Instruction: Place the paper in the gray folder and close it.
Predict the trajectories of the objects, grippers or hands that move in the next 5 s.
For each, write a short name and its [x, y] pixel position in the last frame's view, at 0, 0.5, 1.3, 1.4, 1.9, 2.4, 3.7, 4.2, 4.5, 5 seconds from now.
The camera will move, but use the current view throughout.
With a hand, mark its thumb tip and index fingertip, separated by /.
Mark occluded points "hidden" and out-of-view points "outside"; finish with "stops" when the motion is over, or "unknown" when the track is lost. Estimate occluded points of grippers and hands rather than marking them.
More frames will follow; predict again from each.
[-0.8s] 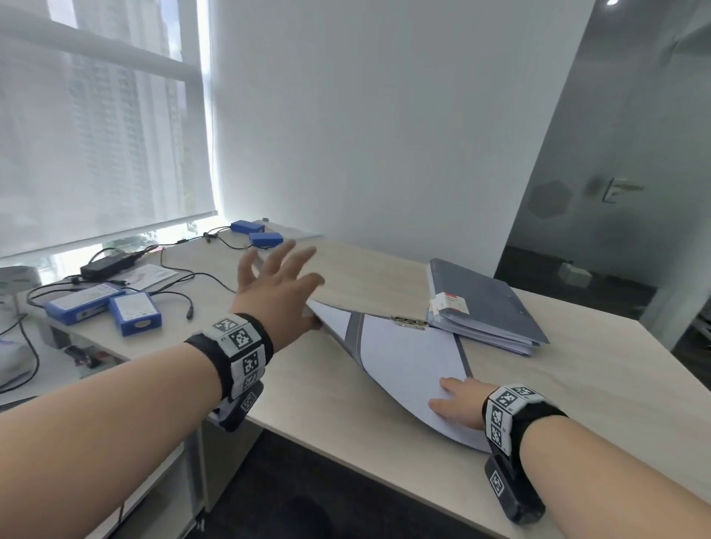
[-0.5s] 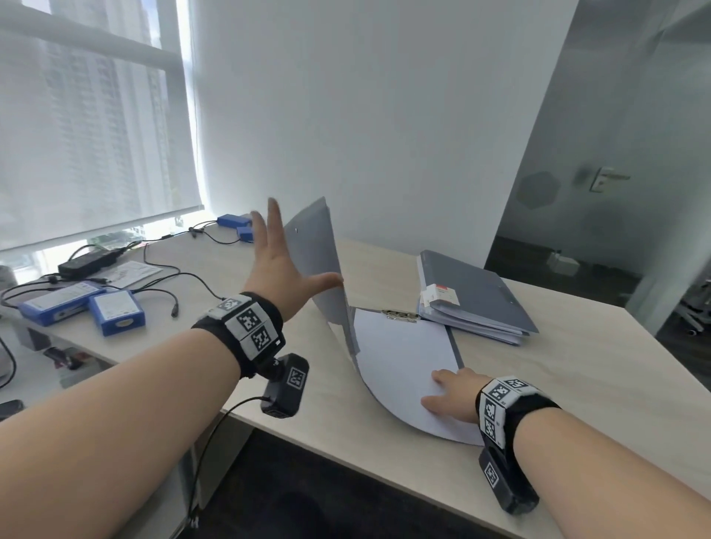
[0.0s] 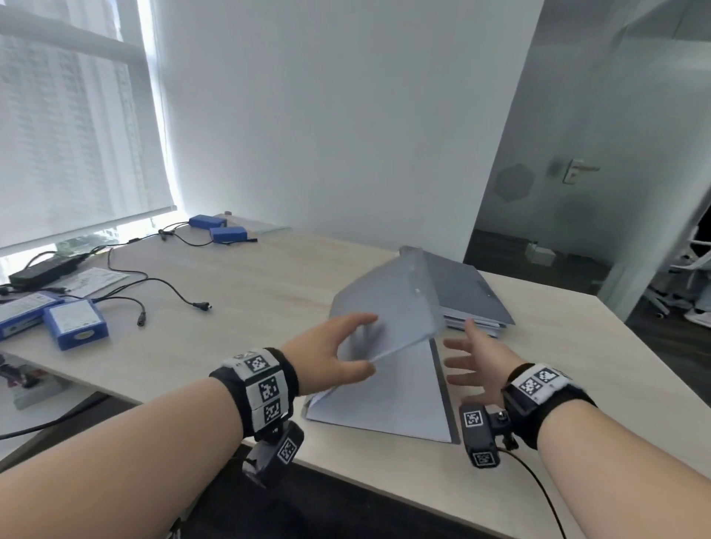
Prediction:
gray folder with white label: [383, 350] [387, 364] [380, 322] [399, 321] [468, 282] [448, 282] [494, 328] [502, 321] [513, 325] [513, 327]
stack of gray and blue folders: [461, 292] [461, 292] [461, 292] [461, 292] [461, 292] [461, 292] [516, 295] [545, 281] [569, 279] [571, 284]
left hand: [371, 365]/[376, 311] [341, 345]/[318, 338] [329, 316]/[329, 302] [349, 308]/[350, 302] [429, 284]/[424, 274] [423, 278]/[417, 289] [451, 340]/[442, 314] [438, 351]/[435, 298] [463, 309]/[442, 265] [474, 303]/[446, 263]
right hand: [461, 319]/[441, 347] [434, 365]/[440, 388] [439, 368]/[427, 362] [458, 362]/[445, 349] [514, 308]/[512, 307] [484, 300]/[486, 309] [534, 341]/[533, 347] [550, 343]/[542, 321] [580, 324]/[569, 302] [585, 333]/[561, 307]

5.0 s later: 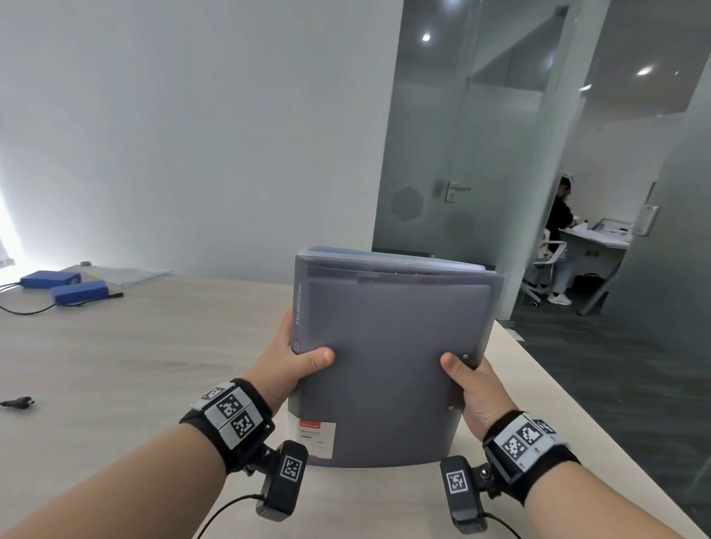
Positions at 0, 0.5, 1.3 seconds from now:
gray folder with white label: [388, 369] [387, 359] [362, 356]
stack of gray and blue folders: [389, 353] [387, 343] [362, 364]
left hand: [341, 355]/[322, 306] [330, 427]/[322, 362] [335, 359]/[311, 378]
right hand: [446, 368]/[432, 337] [418, 410]/[414, 381] [391, 372]/[396, 375]

